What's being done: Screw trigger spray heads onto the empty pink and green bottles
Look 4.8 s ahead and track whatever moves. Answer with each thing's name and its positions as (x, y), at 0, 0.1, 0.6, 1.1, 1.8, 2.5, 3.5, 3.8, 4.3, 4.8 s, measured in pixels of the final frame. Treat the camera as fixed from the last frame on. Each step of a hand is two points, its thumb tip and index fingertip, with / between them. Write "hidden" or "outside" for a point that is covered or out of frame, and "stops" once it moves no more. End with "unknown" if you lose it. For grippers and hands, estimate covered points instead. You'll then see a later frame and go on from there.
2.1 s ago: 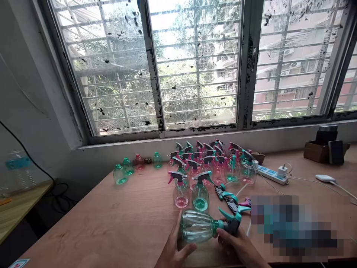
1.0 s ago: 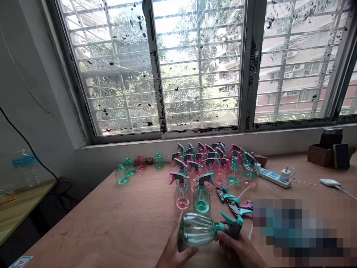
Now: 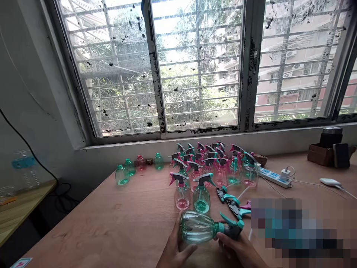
green spray bottle with teal and grey trigger: (201, 227) (201, 227) (201, 231) (201, 229) (202, 233) (203, 228) (200, 229) (202, 230) (200, 233) (199, 236)
left hand: (195, 246)/(184, 209) (195, 246)/(184, 210) (195, 251)/(184, 210) (193, 248)/(187, 212) (195, 254)/(187, 214) (195, 246)/(185, 212) (186, 235)/(184, 211) (191, 248)/(184, 212) (191, 243)/(186, 214) (198, 259)/(189, 221)
right hand: (220, 232)/(216, 224) (220, 231)/(217, 225) (219, 233)/(217, 230) (219, 232)/(218, 227) (220, 230)/(218, 225) (220, 226)/(221, 235) (218, 233)/(217, 235) (220, 231)/(219, 236) (218, 234)/(214, 230) (218, 231)/(222, 248)

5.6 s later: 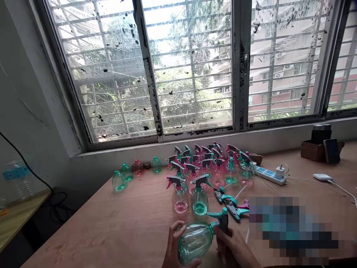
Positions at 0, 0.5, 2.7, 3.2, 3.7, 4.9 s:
green spray bottle with teal and grey trigger: (198, 240) (198, 240) (166, 182) stops
translucent green bottle: (156, 165) (156, 165) (155, 159) (156, 165) (151, 204) (184, 219)
teal and grey trigger spray head: (232, 208) (232, 208) (232, 208) (232, 208) (232, 208) (264, 234)
left hand: (196, 261)/(186, 230) (197, 261)/(187, 230) (156, 160)/(154, 158) (156, 165)/(154, 163) (154, 230)/(140, 216) (187, 249)/(184, 222)

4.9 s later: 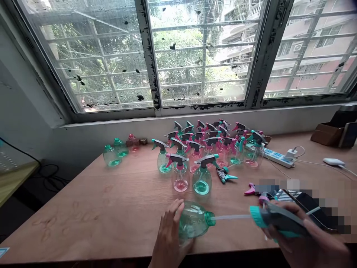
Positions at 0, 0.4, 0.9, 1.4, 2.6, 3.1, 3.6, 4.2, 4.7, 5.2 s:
translucent green bottle: (194, 220) (196, 218) (196, 216) (199, 211) (197, 214) (198, 213) (202, 208) stops
teal and grey trigger spray head: (276, 220) (230, 217) (229, 217) (232, 220) (233, 224) (233, 224) (235, 220) stops
left hand: (186, 229)/(185, 205) (195, 240)/(181, 203) (193, 239)/(180, 198) (196, 228)/(176, 190) (193, 226)/(185, 196) (196, 228)/(185, 195) (195, 224)/(186, 195) (195, 223)/(188, 202) (189, 221)/(186, 204) (190, 221)/(185, 205)
right hand: (297, 214)/(274, 210) (240, 209)/(225, 208) (221, 214)/(220, 210) (223, 217)/(218, 211) (220, 223)/(219, 215) (220, 223)/(219, 214) (223, 217)/(222, 211) stops

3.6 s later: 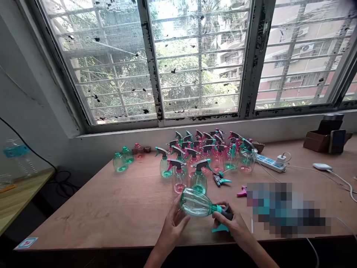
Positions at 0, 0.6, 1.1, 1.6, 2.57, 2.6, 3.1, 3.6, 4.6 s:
left hand: (190, 216)/(184, 193) (190, 214)/(185, 199) (185, 212)/(183, 200) (186, 213)/(183, 202) (187, 214)/(183, 200) (186, 213)/(182, 200) (189, 214)/(182, 196) (186, 211)/(183, 197) (185, 210)/(183, 198)
right hand: (214, 211)/(215, 207) (213, 213)/(214, 209) (214, 212)/(215, 208) (215, 211)/(215, 207) (213, 215)/(214, 209) (212, 216)/(214, 210) (210, 218)/(211, 211) (213, 210)/(214, 206) (212, 213)/(213, 209)

